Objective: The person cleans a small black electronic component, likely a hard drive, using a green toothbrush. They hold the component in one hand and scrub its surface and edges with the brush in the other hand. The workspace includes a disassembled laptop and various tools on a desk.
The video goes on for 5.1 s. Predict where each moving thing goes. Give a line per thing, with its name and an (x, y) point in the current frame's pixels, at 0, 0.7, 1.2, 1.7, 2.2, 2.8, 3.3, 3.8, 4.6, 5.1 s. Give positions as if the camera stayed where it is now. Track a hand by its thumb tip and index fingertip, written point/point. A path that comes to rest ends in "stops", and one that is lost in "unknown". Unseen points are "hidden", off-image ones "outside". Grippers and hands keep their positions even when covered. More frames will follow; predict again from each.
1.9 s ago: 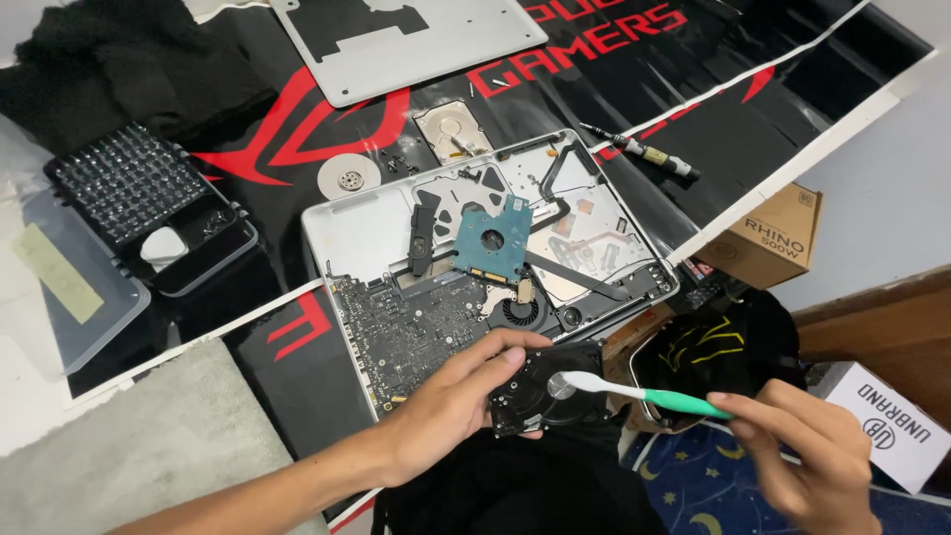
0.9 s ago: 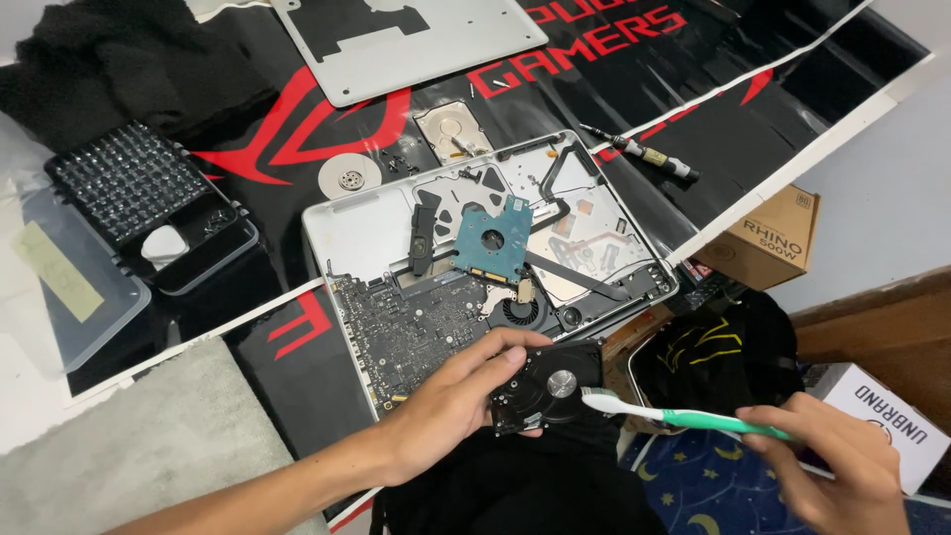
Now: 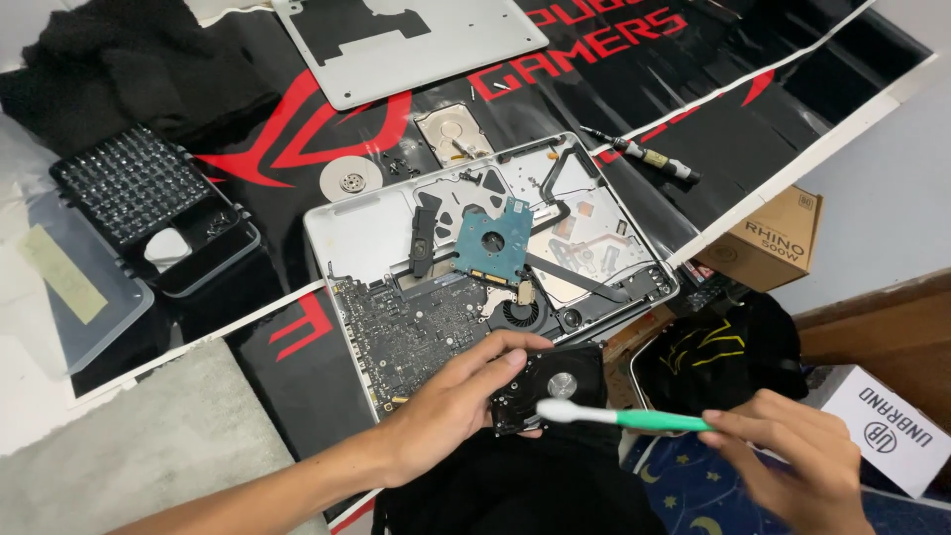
green and white toothbrush: (649, 421) (631, 426) (631, 425) (645, 405) (615, 404) (615, 445) (617, 437) (629, 429) (590, 423) (687, 390)
right hand: (688, 438)/(693, 416) (678, 443)/(688, 421) (677, 446)/(688, 424) (702, 429)/(709, 414) (660, 437)/(669, 419) (663, 448)/(665, 433) (668, 442)/(670, 426) (679, 440)/(675, 422) (645, 430)/(647, 410) (743, 395)/(739, 383)

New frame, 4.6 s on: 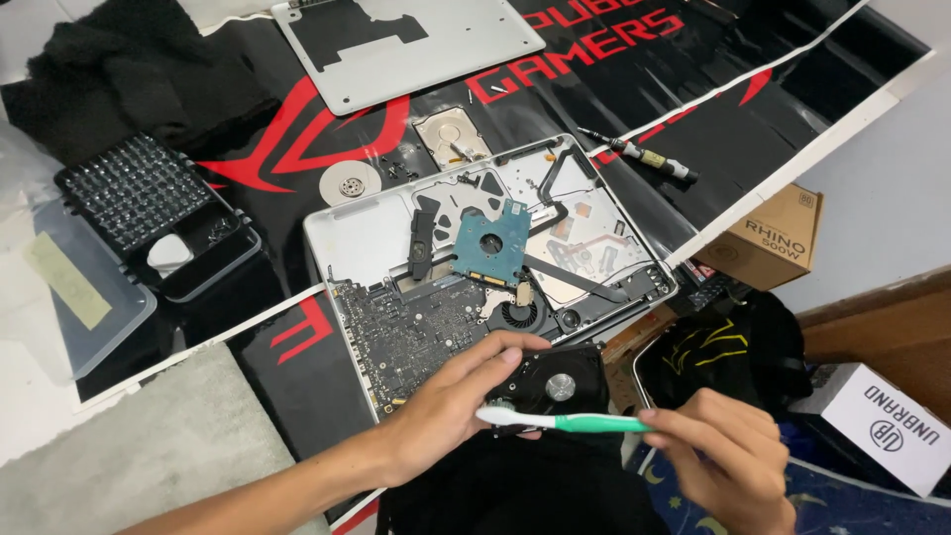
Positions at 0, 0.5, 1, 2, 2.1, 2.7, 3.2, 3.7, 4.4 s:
green and white toothbrush: (588, 424) (685, 390) (686, 396) (674, 390) (641, 409) (689, 415) (732, 378) (665, 386) (695, 413)
right hand: (643, 431)/(645, 410) (742, 394)/(737, 382) (736, 406)/(734, 388) (731, 402)/(729, 387) (702, 415)/(700, 392) (750, 405)/(746, 391) (792, 387)/(790, 377) (717, 397)/(715, 382) (752, 412)/(747, 402)

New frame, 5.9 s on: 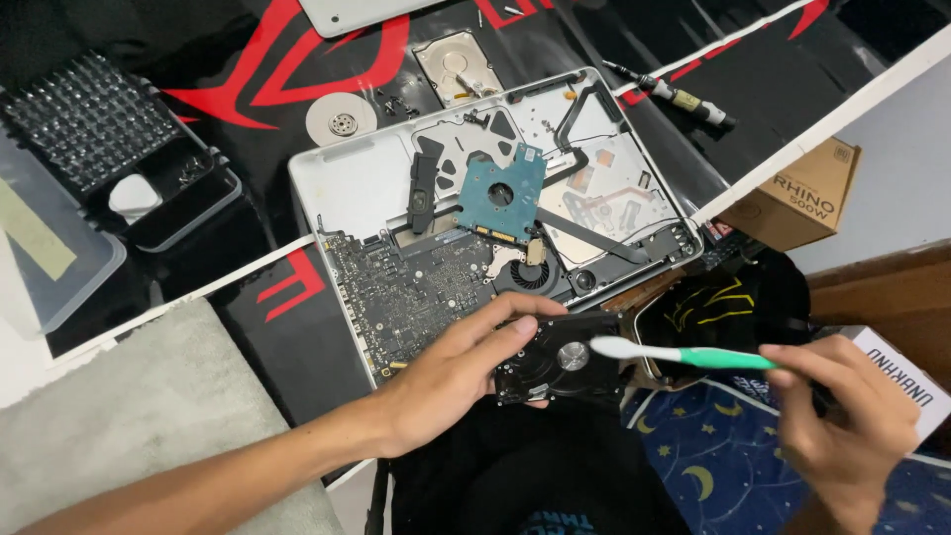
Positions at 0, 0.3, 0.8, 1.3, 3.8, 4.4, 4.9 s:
black hard drive casing: (557, 358) (556, 361) (555, 363) (554, 358) (536, 370) (536, 372) (541, 391)
green and white toothbrush: (715, 358) (722, 361) (732, 361) (745, 379) hidden (760, 400) (739, 416)
left hand: (528, 321)/(565, 319) (527, 321)/(563, 320) (522, 324)/(564, 323) (521, 317)/(564, 321) (507, 326)/(555, 327) (506, 329)/(555, 327) (526, 356)/(569, 353)
right hand: (764, 359)/(759, 353) (773, 356)/(770, 346) (792, 359)/(781, 351) (806, 377)/(796, 360) unknown

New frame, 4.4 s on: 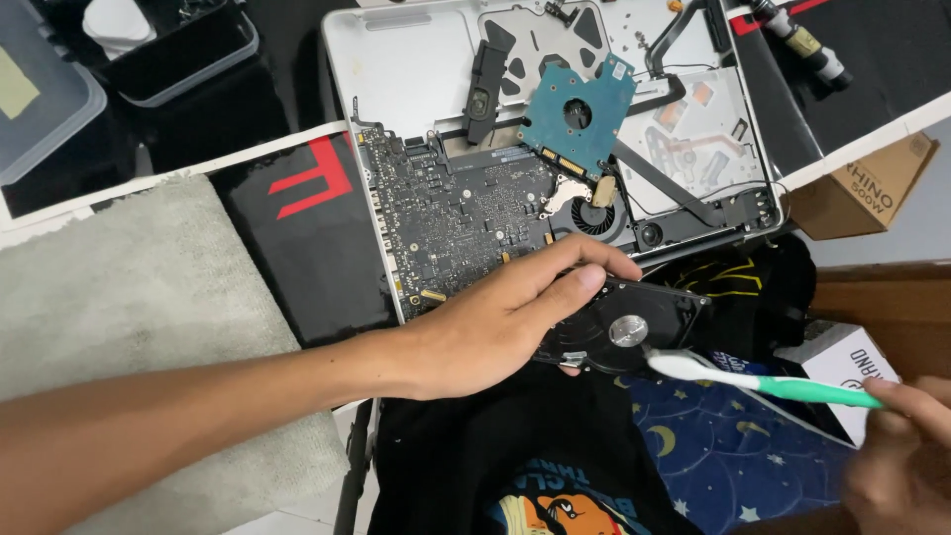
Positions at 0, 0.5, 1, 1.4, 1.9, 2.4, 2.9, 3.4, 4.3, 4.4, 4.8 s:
black hard drive casing: (611, 328) (608, 349) (606, 350) (607, 333) stops
green and white toothbrush: (799, 389) (760, 398) (737, 392) (713, 385) (719, 363) (735, 350) (698, 344) (722, 348) (705, 352) (680, 358) (682, 381)
left hand: (591, 274)/(637, 281) (604, 309)/(643, 312) (600, 294)/(633, 306) (582, 263)/(634, 288) (578, 250)/(638, 288) (563, 239)/(637, 289) (560, 233)/(638, 289) stops
right hand: (883, 395)/(870, 375) (864, 391)/(843, 392) unknown

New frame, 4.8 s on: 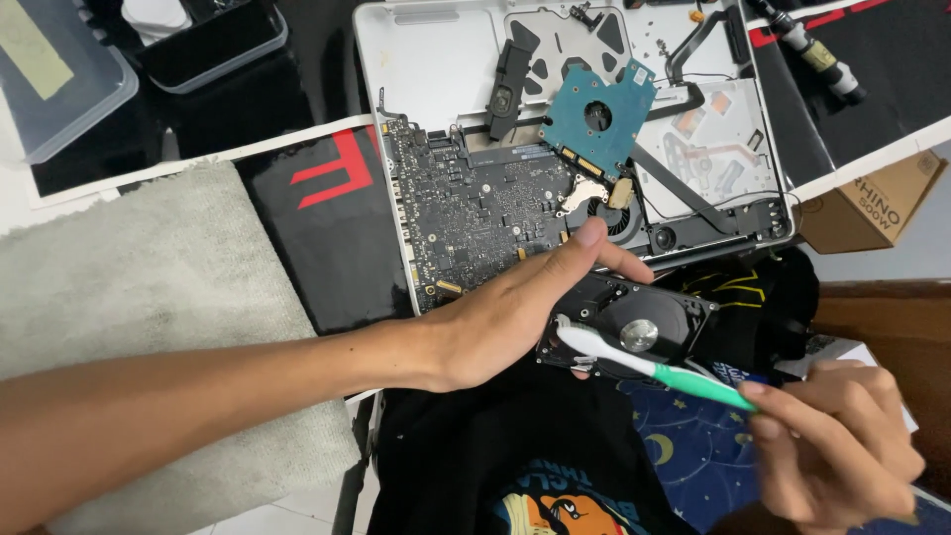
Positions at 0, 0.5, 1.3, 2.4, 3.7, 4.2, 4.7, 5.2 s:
black hard drive casing: (623, 330) (624, 326) (631, 315) (610, 235) (483, 266) (568, 57) (572, 133) (566, 146)
green and white toothbrush: (689, 382) (712, 379) (686, 357) (776, 269) (674, 114) (768, 87) (714, 135) (711, 197)
left hand: (584, 224)/(653, 289) (586, 224)/(654, 286) (589, 204)/(643, 264) (585, 161)/(610, 168) (465, 268)/(468, 256) (579, 147)/(535, 9) (564, 200)/(574, 71) (558, 213)/(556, 83)
right hand: (762, 405)/(755, 377) (770, 403)/(765, 375) (766, 387)/(755, 355) (901, 295)/(906, 245) (721, 125)/(694, 90) (768, 260)/(856, 26) (773, 113)/(740, 84) (755, 169)/(719, 166)

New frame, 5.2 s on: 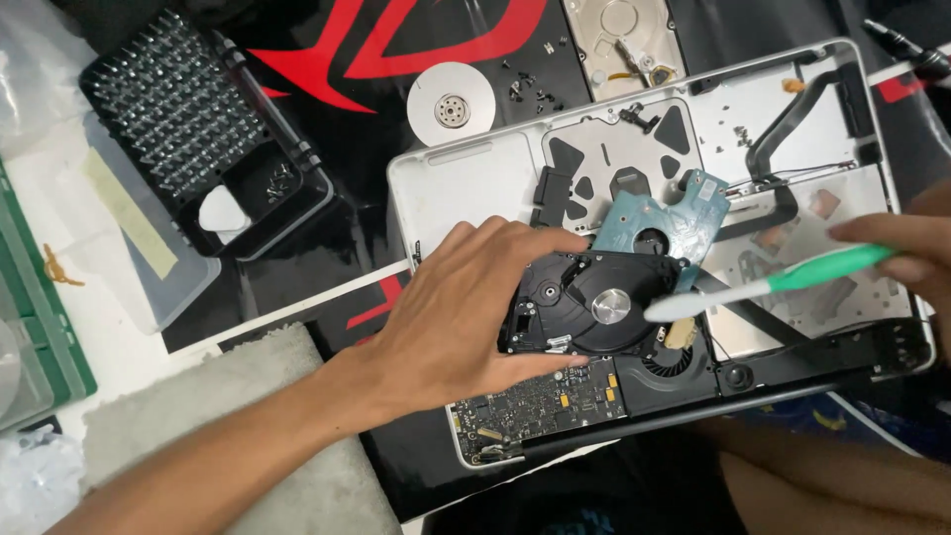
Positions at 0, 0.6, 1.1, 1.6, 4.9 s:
green and white toothbrush: (811, 270) (817, 309) (774, 297) (791, 301) hidden
right hand: (875, 244)/(827, 230) (885, 291)/(852, 241) (819, 294)/(802, 240) (841, 274)/(825, 252) unknown

